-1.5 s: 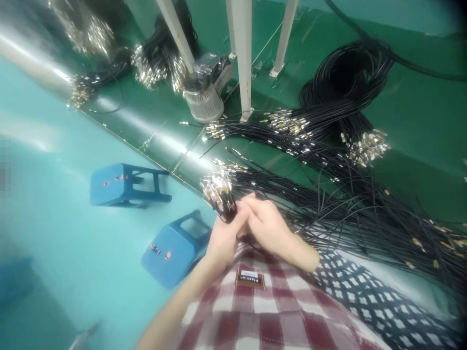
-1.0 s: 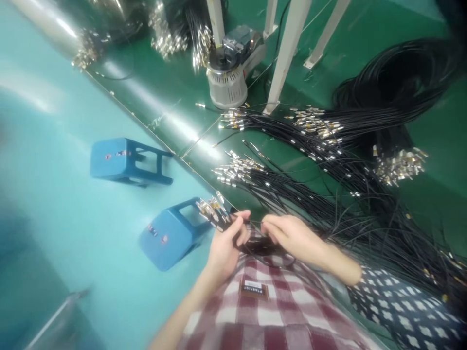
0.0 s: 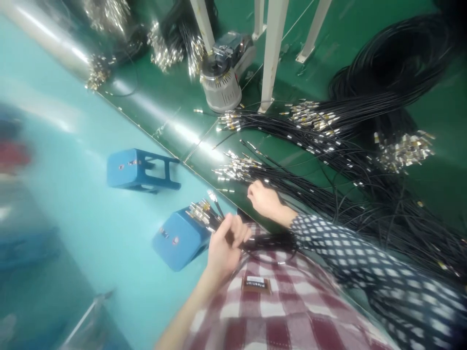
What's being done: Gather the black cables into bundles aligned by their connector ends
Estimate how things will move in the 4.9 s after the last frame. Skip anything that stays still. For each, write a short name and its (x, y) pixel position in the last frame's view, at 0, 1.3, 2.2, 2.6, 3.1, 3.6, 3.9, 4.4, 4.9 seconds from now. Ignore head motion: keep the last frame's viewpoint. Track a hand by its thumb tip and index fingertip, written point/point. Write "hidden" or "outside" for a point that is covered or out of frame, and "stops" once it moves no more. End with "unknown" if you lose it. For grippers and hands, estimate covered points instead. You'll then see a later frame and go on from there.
bundle of black cables with metal connectors: (215, 223) (235, 216) (240, 220) (242, 217) (251, 223) (254, 226) (253, 222) (254, 225) (257, 229)
black cable with metal connector: hidden (267, 220) (280, 226) (284, 232) (291, 237) (285, 230) (292, 230) (289, 233) (289, 237)
left hand: (233, 213)/(233, 231) (266, 222)/(265, 210) (268, 221)/(263, 221) (270, 215)/(268, 224) (277, 227)/(275, 235) (281, 225)/(276, 236) (278, 223)/(276, 230) (281, 227)/(277, 235) (285, 232)/(278, 243)
right hand: (252, 194)/(253, 196) (269, 225)/(266, 234) (285, 231)/(284, 232) (291, 234)/(291, 235) (290, 245)/(291, 236) (287, 228)/(288, 239) (303, 225)/(288, 229) (293, 236)/(292, 244) (293, 242)/(292, 249)

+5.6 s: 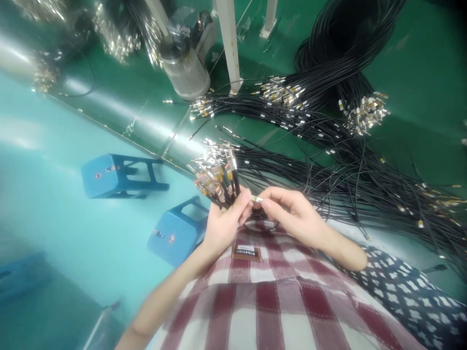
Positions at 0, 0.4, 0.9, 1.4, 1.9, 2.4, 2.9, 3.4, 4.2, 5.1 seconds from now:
right hand: (259, 202)/(261, 214) (257, 204)/(261, 219) (263, 198)/(261, 215) (257, 199)/(259, 217) (264, 204)/(275, 222) (263, 205)/(255, 204) (262, 202)/(256, 206) (260, 205)/(259, 200) (260, 196)/(263, 203) (270, 199)/(273, 211)

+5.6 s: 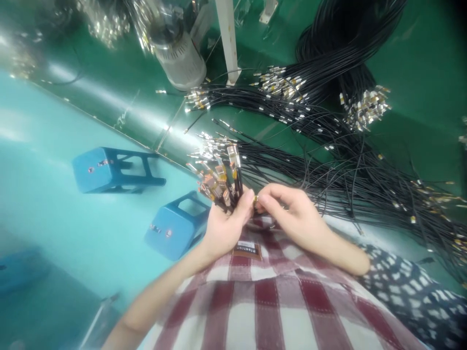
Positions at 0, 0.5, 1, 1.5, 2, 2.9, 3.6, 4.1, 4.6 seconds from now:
bundle of black cables with metal connectors: (228, 198) (231, 196) (220, 189) (205, 183) (189, 205) (193, 192) (192, 187) (197, 187) (207, 189)
black cable with metal connector: (257, 199) (260, 200) (252, 194) (232, 182) hidden hidden hidden hidden hidden
black cable with metal connector: hidden hidden hidden hidden hidden hidden (264, 188) (274, 213) (252, 188)
left hand: (252, 191)/(248, 210) (255, 192)/(250, 210) (247, 188)/(244, 191) (226, 180)/(232, 177) (206, 190)/(215, 211) (208, 183)/(213, 184) (207, 178)/(211, 170) (226, 180)/(225, 186) (236, 188)/(237, 181)
right hand: (259, 197)/(259, 211) (259, 199)/(260, 216) (255, 196)/(256, 213) (234, 190)/(237, 200) (275, 178)/(286, 199) (234, 175)/(236, 173) (262, 188)/(267, 193) (279, 214)/(281, 215) (253, 192)/(250, 209)

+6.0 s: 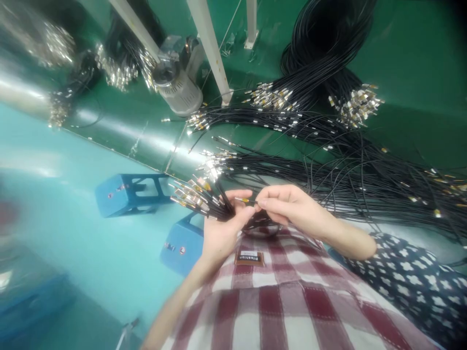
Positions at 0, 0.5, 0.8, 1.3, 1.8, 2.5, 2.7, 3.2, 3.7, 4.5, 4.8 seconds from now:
bundle of black cables with metal connectors: (219, 207) (214, 202) (210, 200) (214, 202) (217, 203) (216, 199) (203, 201) (201, 202) (193, 207) (201, 193) (201, 195)
black cable with metal connector: (255, 202) (248, 205) (249, 203) (255, 204) (250, 204) (247, 195) (258, 194) hidden hidden hidden hidden
black cable with metal connector: hidden hidden hidden hidden hidden hidden hidden hidden (237, 181) (229, 194) (246, 209)
left hand: (251, 209)/(246, 195) (241, 196)/(244, 199) (230, 189)/(239, 191) (242, 197)/(239, 203) (245, 199)/(242, 206) (244, 197)/(244, 191) (229, 193)/(228, 195) (211, 194)/(221, 200) (205, 195)/(209, 206) (217, 185)/(223, 190) (213, 186)/(221, 185)
right hand: (258, 203)/(260, 215) (253, 213)/(256, 222) (256, 209)/(255, 211) (258, 207)/(260, 219) (253, 204)/(253, 221) (252, 198)/(254, 212) (272, 203)/(271, 204) (232, 207)/(241, 217) (237, 182)/(240, 185) (229, 202)/(234, 200) (250, 210)/(256, 211)

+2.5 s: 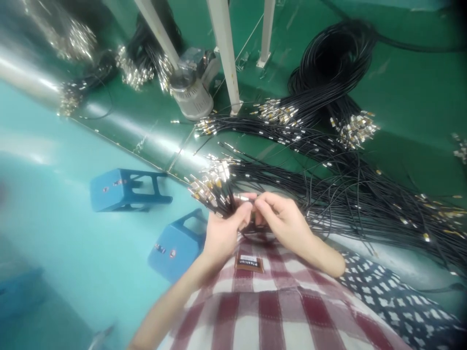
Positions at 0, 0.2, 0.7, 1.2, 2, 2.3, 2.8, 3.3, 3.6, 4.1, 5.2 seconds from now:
bundle of black cables with metal connectors: (223, 201) (210, 202) (205, 204) (196, 208) (206, 194) (205, 197) (197, 205) (198, 202) (197, 202) (200, 201) (199, 213)
black cable with metal connector: hidden hidden hidden (239, 187) (233, 199) (248, 215) hidden hidden hidden hidden hidden
black cable with metal connector: hidden hidden hidden hidden hidden hidden hidden (244, 182) (247, 189) (230, 198) hidden
left hand: (249, 202)/(249, 197) (235, 197)/(234, 199) (216, 197)/(224, 204) (209, 198)/(212, 209) (223, 189)/(228, 194) (218, 190)/(225, 189) (209, 195)/(216, 210) (210, 193)/(214, 196) (211, 191)/(216, 190) (219, 192)/(223, 193) (214, 206)/(223, 214)
right hand: (256, 204)/(257, 218) (273, 211)/(271, 213) (235, 211)/(242, 222) (239, 188)/(241, 191) (233, 206)/(237, 205) (252, 216)/(256, 217) (229, 194)/(237, 199) (244, 182)/(246, 183) (253, 188)/(255, 189) (233, 198)/(238, 201) (248, 193)/(257, 201)

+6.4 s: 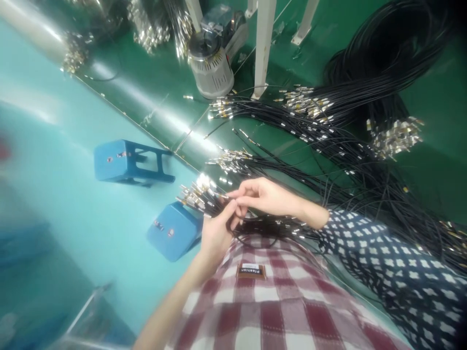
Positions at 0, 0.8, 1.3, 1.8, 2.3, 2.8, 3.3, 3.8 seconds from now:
bundle of black cables with metal connectors: (215, 206) (210, 208) (211, 209) (215, 199) (216, 198) (214, 195) (218, 196) (217, 199)
black cable with metal connector: (236, 198) (247, 211) hidden hidden hidden hidden hidden hidden
black cable with metal connector: hidden hidden (238, 189) (252, 205) (262, 211) (258, 214) hidden hidden
left hand: (236, 202)/(235, 203) (231, 203)/(231, 197) (229, 205)/(233, 206) (238, 196)/(236, 194) (238, 196)/(236, 196) (236, 192)/(236, 192) (235, 190)/(239, 193) (231, 192)/(236, 202)
right hand: (238, 198)/(241, 204) (254, 205)/(251, 207) (239, 195)/(240, 193) (254, 212)/(255, 213) (266, 212)/(267, 216) (266, 219)/(269, 225) (240, 229)/(250, 222) (240, 212)/(243, 214)

